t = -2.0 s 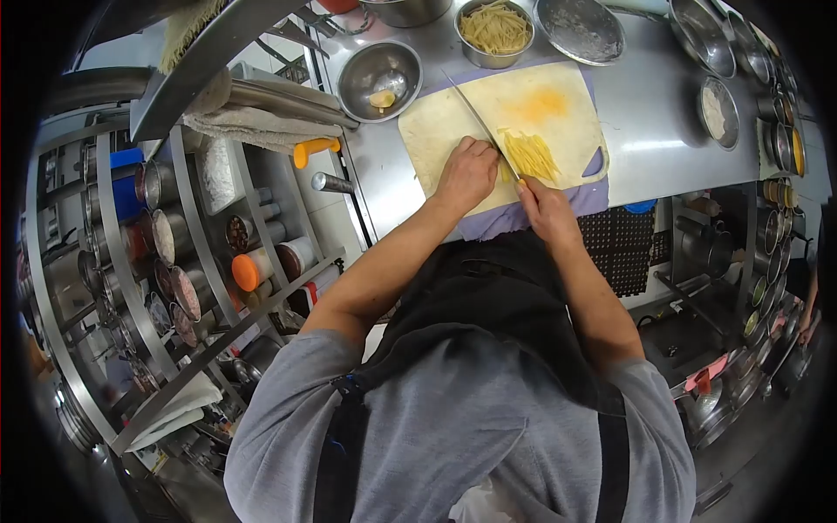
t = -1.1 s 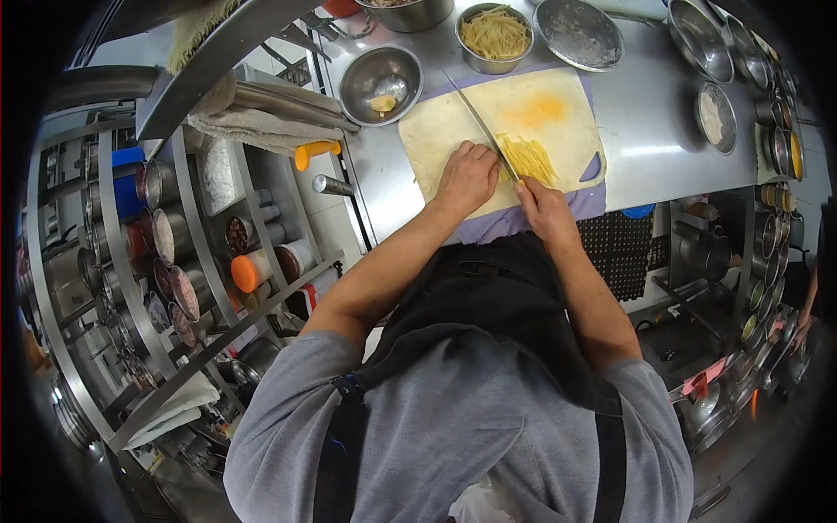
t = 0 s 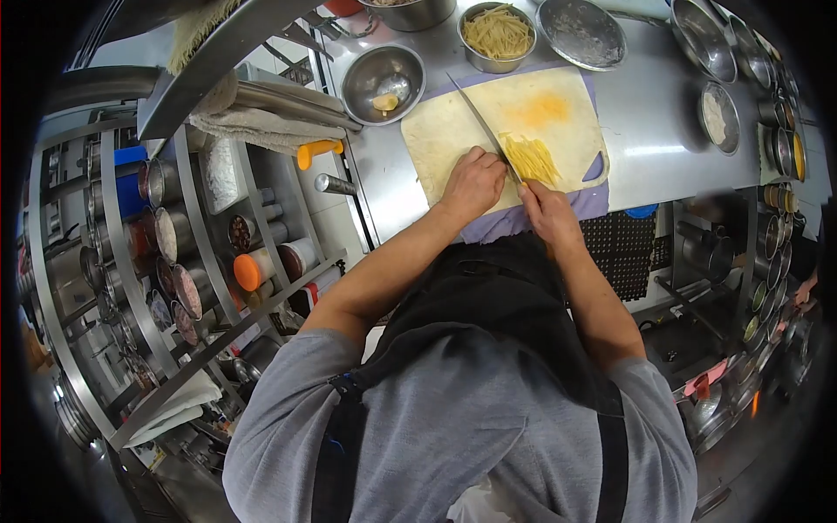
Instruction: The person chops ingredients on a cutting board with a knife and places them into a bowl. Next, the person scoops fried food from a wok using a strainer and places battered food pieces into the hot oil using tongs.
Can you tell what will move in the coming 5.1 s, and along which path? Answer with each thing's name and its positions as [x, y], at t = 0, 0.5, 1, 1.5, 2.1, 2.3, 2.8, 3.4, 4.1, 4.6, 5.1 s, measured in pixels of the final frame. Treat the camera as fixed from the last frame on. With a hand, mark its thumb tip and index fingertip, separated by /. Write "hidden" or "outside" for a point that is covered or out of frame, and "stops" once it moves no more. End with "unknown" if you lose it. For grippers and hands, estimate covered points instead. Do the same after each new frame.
chef's knife with orange handle: [497, 145] [529, 150] [551, 158] [599, 158] [598, 220] [591, 215] [577, 212] [518, 210] [568, 191] [571, 195] [534, 223]
bunch of julienned ginger strips: [532, 160] [532, 160] [532, 160] [532, 160] [514, 149] [515, 141] [516, 161] [492, 150] [500, 19] [509, 33] [509, 33]
left hand: [502, 173]/[500, 171] [509, 184]/[512, 169] [515, 141]/[512, 122] [516, 116]/[532, 124] [545, 198]/[556, 181] [533, 173]/[538, 160] [518, 134]/[516, 121] [496, 138]/[490, 125] [501, 6]/[502, 3] [501, 13]/[510, 7] [492, 153]/[490, 140]
right hand: [524, 187]/[525, 185] [542, 189]/[543, 200] [555, 216]/[555, 208] [595, 203]/[595, 200] [598, 269]/[607, 258] [594, 266]/[603, 253] [588, 256]/[594, 237] [530, 251]/[536, 215] [578, 255]/[587, 225] [583, 250]/[593, 219] [557, 270]/[562, 241]

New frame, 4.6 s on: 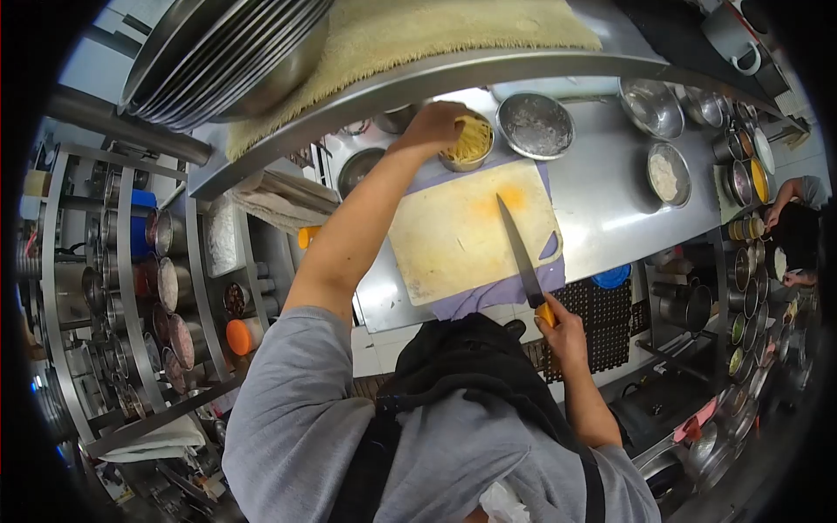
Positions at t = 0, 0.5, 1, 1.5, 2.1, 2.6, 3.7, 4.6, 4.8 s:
chef's knife with orange handle: [526, 271] [496, 298] [525, 259] [525, 263] [530, 254] [502, 235] [493, 234] stops
left hand: [464, 119]/[471, 113] [459, 241]/[457, 229] [456, 126]/[461, 115] [468, 122]/[464, 120] [468, 131]/[464, 117] [458, 128]/[451, 123] [463, 145]/[449, 142] stops
right hand: [539, 317]/[546, 290] [519, 338]/[523, 312] [540, 304]/[549, 281] [542, 310]/[549, 290] [557, 301]/[560, 279] [537, 259]/[535, 237] [525, 224]/[524, 206] [478, 165]/[478, 156] [474, 163]/[477, 160]

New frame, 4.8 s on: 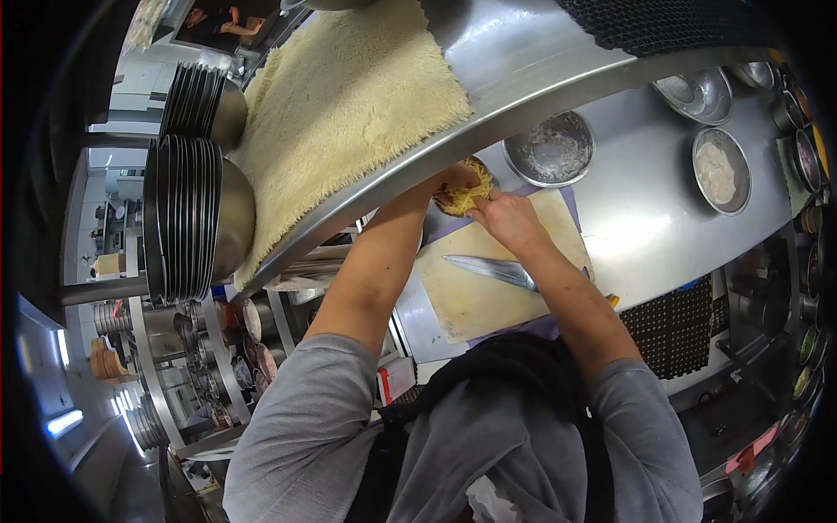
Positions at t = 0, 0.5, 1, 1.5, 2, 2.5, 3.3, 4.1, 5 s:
left hand: [472, 181]/[466, 183] [467, 187]/[464, 179] [458, 181]/[447, 164] [451, 186]/[451, 167] [458, 201]/[458, 174] [459, 197]/[463, 178] [456, 203]/[464, 199] [433, 177]/[430, 160] [414, 183]/[418, 175]
right hand: [476, 211]/[482, 204] [483, 202]/[487, 207] [479, 182]/[486, 182] [473, 201]/[478, 196] [485, 201]/[489, 198] [482, 202]/[487, 201] [485, 200]/[486, 198] [490, 185]/[474, 168] [558, 319]/[558, 308]

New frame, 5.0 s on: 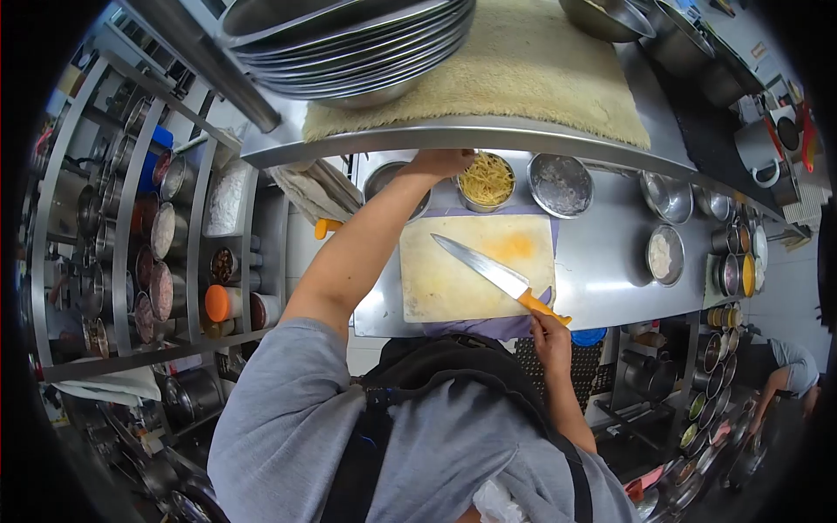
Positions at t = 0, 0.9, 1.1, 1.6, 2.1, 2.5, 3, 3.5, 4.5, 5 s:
peeled ginger chunk: [397, 207] [397, 207] [397, 207] [397, 207] hidden hidden hidden hidden [404, 178] [464, 274]
left hand: [462, 157]/[465, 152] [466, 153]/[467, 133] [470, 153]/[474, 145] [456, 202]/[454, 202] [451, 174]/[448, 170] [494, 191]/[496, 185] [502, 177]/[504, 173] [490, 154]/[492, 156] [408, 177]/[404, 163] [453, 279]/[468, 263]
right hand: [535, 318]/[536, 309] [537, 334]/[539, 326] [535, 336]/[536, 329] [545, 359]/[547, 351] [539, 366]/[541, 359] [544, 343]/[546, 335] [543, 341]/[544, 334] [545, 315]/[552, 302] [532, 309]/[533, 280] [506, 327]/[507, 321]

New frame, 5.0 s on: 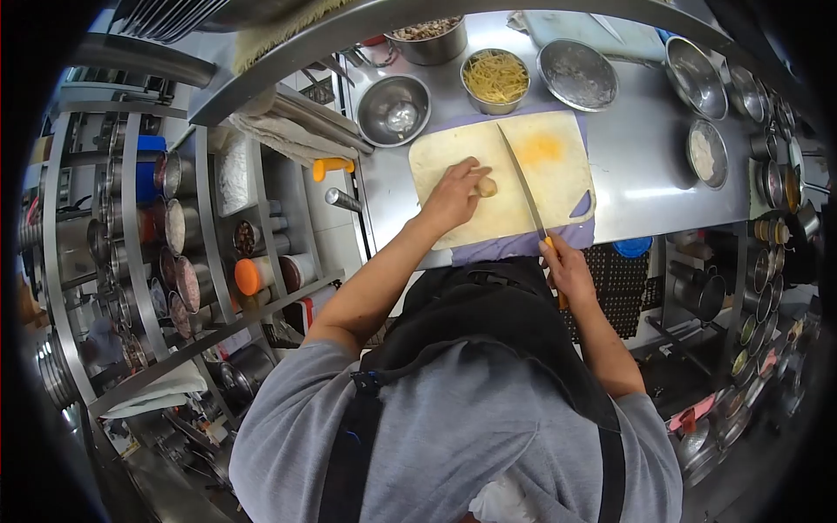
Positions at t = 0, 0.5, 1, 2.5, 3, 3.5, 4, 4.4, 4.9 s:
chef's knife with orange handle: [530, 200] [519, 216] [513, 211] [494, 185] [516, 165] [587, 188] [663, 322] hidden hidden
left hand: [475, 194]/[489, 173] [483, 192]/[484, 180] [485, 191]/[484, 178] [482, 190]/[480, 179] [486, 198]/[485, 182] [498, 188]/[488, 168] [665, 355]/[662, 343] [650, 302]/[653, 297] [669, 321]/[664, 321]
right hand: [544, 241]/[544, 235] [544, 259]/[545, 254] [537, 252]/[539, 245] [514, 217]/[515, 217] [543, 194]/[547, 194] [580, 225]/[586, 210] [655, 415]/[656, 414] [628, 481]/[625, 495] [614, 490]/[614, 496]

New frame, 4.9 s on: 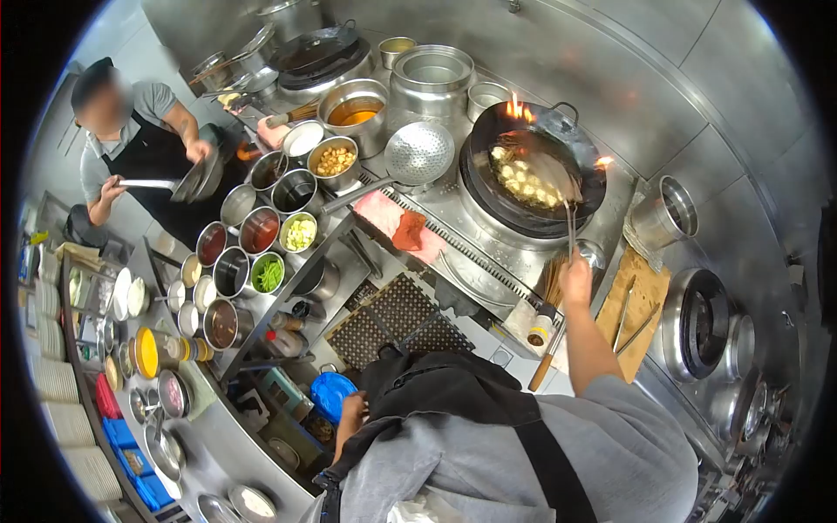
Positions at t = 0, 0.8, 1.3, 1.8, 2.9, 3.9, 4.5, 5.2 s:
long-handled wire mesh strainer: [543, 170] [529, 138] [526, 123] [536, 158] [527, 128] [583, 173] [531, 124] [529, 167]
batch of battered fried food pieces: [522, 179] [493, 143] [501, 163] [508, 153] [499, 146] [517, 165] [501, 135] [499, 158]
left hand: [366, 390]/[370, 392] [329, 368]/[331, 367] [335, 370]/[335, 369] [332, 367]/[333, 369] [333, 382]/[334, 380] [317, 382]/[318, 378] [324, 384]/[324, 379] [316, 381]/[317, 377]
right hand: [567, 260]/[574, 244] [527, 217]/[526, 216] [551, 231]/[550, 216] [579, 251]/[580, 232] [543, 212]/[537, 209] [571, 250]/[568, 244] [535, 198]/[531, 198] [560, 271]/[559, 256]

